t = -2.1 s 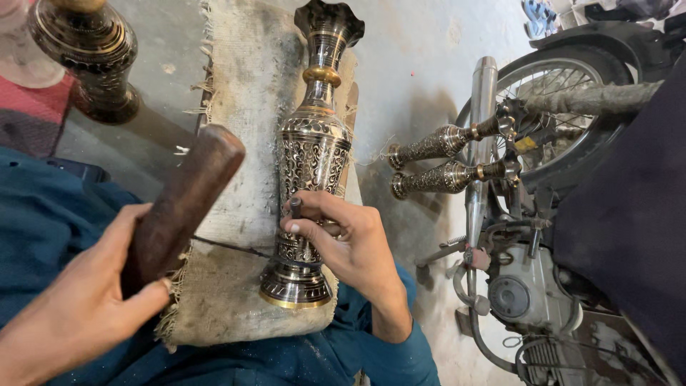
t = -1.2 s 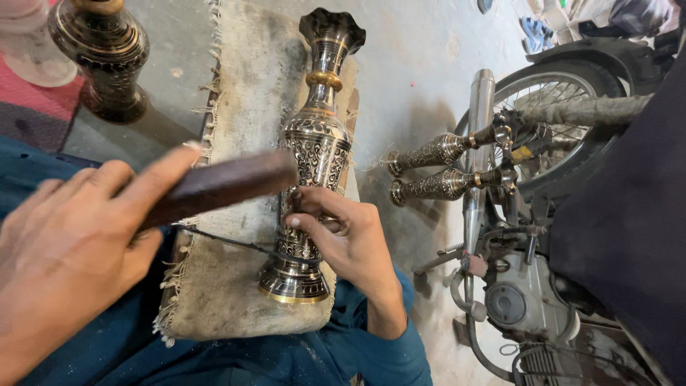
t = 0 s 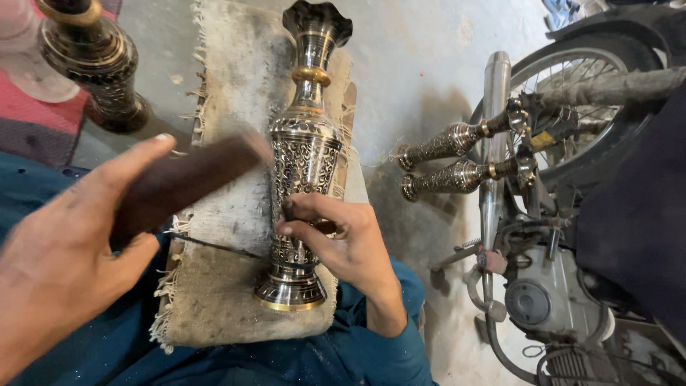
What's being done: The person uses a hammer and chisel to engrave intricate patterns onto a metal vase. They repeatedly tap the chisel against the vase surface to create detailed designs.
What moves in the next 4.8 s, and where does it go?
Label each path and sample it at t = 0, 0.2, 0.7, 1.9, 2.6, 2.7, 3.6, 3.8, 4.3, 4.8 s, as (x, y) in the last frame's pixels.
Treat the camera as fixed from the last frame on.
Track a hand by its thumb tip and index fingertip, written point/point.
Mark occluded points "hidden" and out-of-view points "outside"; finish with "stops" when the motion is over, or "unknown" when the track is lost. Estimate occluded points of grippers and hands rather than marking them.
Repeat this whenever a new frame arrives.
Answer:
dark wooden mallet stick: (184, 187) (193, 191) (186, 178) (204, 201) (196, 198) (186, 176) (193, 183) (200, 187) (174, 182) (164, 193)
small metal chisel: (287, 209) (287, 210) (288, 212) (287, 218) (285, 218) (286, 217) (293, 219) (294, 217) (313, 216) (363, 245)
left hand: (155, 238)/(167, 147) (150, 240)/(171, 147) (151, 240)/(178, 152) (143, 238)/(194, 154) (123, 234)/(190, 147) (140, 231)/(193, 144) (130, 228)/(199, 141) (130, 217)/(203, 134) (96, 219)/(168, 142) (159, 233)/(155, 160)
right hand: (290, 228)/(290, 204) (291, 227)/(287, 204) (291, 228)/(288, 204) (289, 229)/(288, 208) (289, 231)/(286, 207) (285, 234)/(284, 209) (289, 236)/(287, 214) (290, 234)/(287, 211) (309, 227)/(307, 212) (361, 254)/(359, 244)

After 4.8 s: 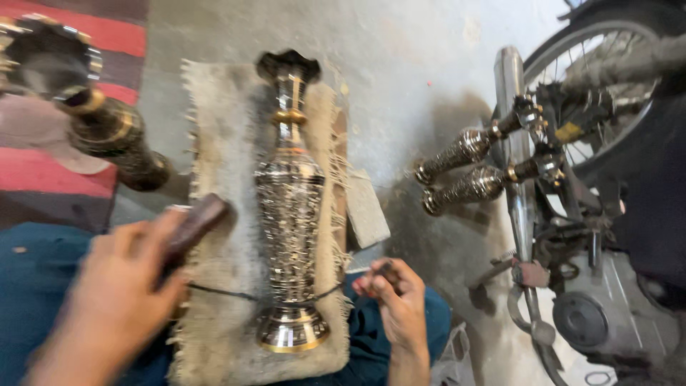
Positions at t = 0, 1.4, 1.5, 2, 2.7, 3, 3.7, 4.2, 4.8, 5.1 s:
dark wooden mallet stick: (180, 242) (170, 247) (176, 247) (176, 251) (198, 244) (200, 232) (204, 252) (203, 250) (210, 252) (208, 247)
small metal chisel: (377, 269) (316, 246) (310, 244) (292, 243) (287, 242) (288, 243) (285, 252) (286, 251) stops
left hand: (180, 279)/(168, 214) (179, 280)/(164, 235) (169, 285)/(151, 231) (177, 304)/(151, 244) (175, 308)/(165, 230) (186, 296)/(168, 209) (159, 298)/(178, 219) (165, 293)/(183, 213) (164, 294)/(177, 205) (155, 288)/(184, 205)
right hand: (376, 279)/(374, 268) (313, 259)/(309, 239) (306, 261)/(300, 238) (295, 262)/(291, 238) (289, 259)/(287, 236) (290, 259)/(288, 236) (286, 266)/(282, 243) (289, 265)/(282, 241) (294, 263)/(292, 239) (292, 263)/(286, 239)

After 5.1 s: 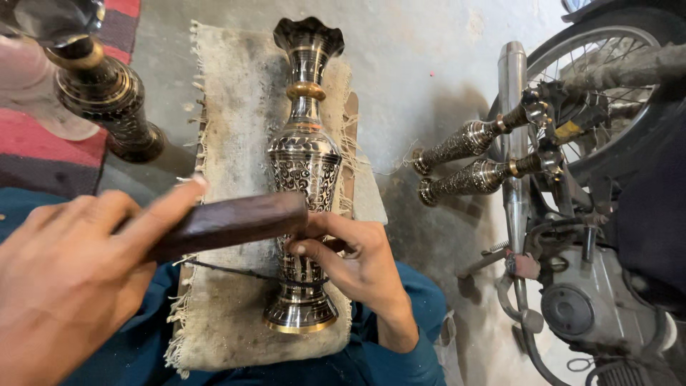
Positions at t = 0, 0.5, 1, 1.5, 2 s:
dark wooden mallet stick: (212, 225) (200, 210) (198, 207) (213, 226) (206, 218)
left hand: (153, 265)/(189, 178) (152, 266)/(188, 178) (154, 255)/(186, 168) (153, 256)/(200, 172) (132, 250)/(200, 175)

